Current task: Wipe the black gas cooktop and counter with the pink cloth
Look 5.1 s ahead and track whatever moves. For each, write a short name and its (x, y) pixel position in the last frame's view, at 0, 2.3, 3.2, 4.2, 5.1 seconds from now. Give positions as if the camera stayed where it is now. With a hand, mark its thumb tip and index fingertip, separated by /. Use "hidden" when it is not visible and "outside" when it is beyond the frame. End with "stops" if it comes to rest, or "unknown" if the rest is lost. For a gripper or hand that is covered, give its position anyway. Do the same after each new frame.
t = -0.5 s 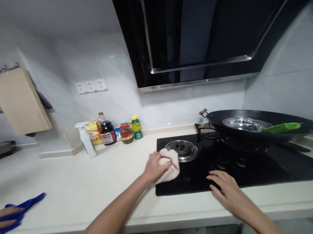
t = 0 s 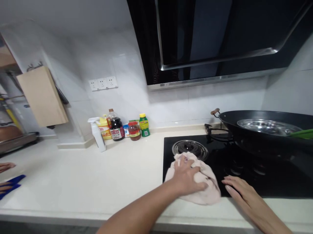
pink cloth: (195, 179) (156, 149) (119, 203) (235, 216) (172, 212)
left hand: (210, 190)/(203, 171) (162, 149)/(159, 145) (117, 217)/(120, 196) (209, 230)/(208, 214) (146, 184)/(144, 178)
right hand: (227, 189)/(222, 184) (227, 201)/(224, 187) (228, 199)/(222, 186) outside/(220, 203) (172, 218)/(166, 205)

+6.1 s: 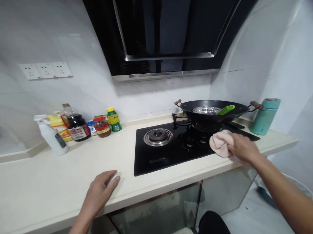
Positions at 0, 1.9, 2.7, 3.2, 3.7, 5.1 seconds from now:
pink cloth: hidden hidden (146, 153) (172, 144) (176, 142) (201, 163)
left hand: (118, 178)/(116, 174) (117, 185)/(117, 176) (117, 181)/(118, 177) (118, 182)/(119, 177) (118, 182)/(119, 176) (118, 179)/(118, 175)

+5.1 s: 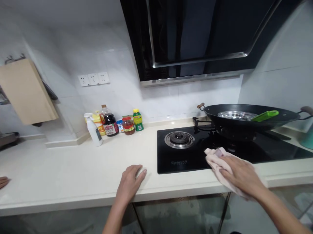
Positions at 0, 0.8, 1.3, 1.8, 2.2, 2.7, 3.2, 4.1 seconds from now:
pink cloth: (229, 170) (204, 174) (216, 176) (229, 178) (170, 187) (218, 180) (239, 178) (154, 191)
left hand: (144, 171)/(143, 168) (143, 171)/(142, 168) (144, 172)/(143, 170) (145, 171)/(144, 170) (143, 171)/(142, 168) (143, 170)/(142, 168) (143, 171)/(143, 169) (162, 205)/(153, 179)
right hand: (221, 169)/(218, 159) (202, 177)/(195, 163) unknown

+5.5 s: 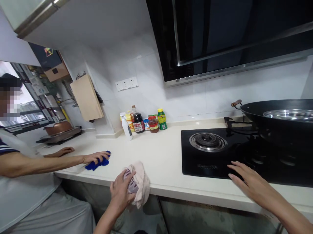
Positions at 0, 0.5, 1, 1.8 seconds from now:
pink cloth: (136, 183) (194, 198) (171, 186) (167, 183)
left hand: (146, 181)/(144, 175) (206, 206)/(190, 172) (173, 172)/(171, 162) (176, 173)/(174, 160)

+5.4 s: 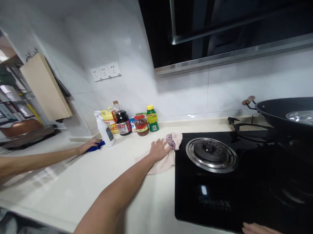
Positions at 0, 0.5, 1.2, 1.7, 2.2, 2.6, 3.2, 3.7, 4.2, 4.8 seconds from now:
pink cloth: (163, 153) (141, 151) (156, 180) (147, 177) (114, 183) (135, 212) outside (86, 215) outside outside
left hand: (171, 147)/(169, 141) (146, 144)/(144, 140) (168, 172)/(164, 159) (155, 169)/(154, 159) (120, 173)/(118, 164) (147, 201)/(145, 184) outside outside/(77, 211) outside outside

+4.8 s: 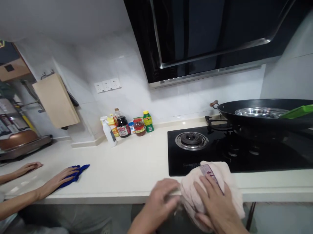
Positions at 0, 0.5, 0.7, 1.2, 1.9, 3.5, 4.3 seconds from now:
pink cloth: (211, 192) (177, 191) (194, 190) (192, 186) (190, 181) (267, 179) (216, 153)
left hand: (177, 197)/(179, 185) (154, 170)/(155, 168) (155, 171)/(155, 168) (158, 173)/(158, 169) (158, 175)/(159, 170) stops
right hand: (195, 206)/(192, 184) (167, 201)/(164, 189) (190, 204)/(183, 187) unknown

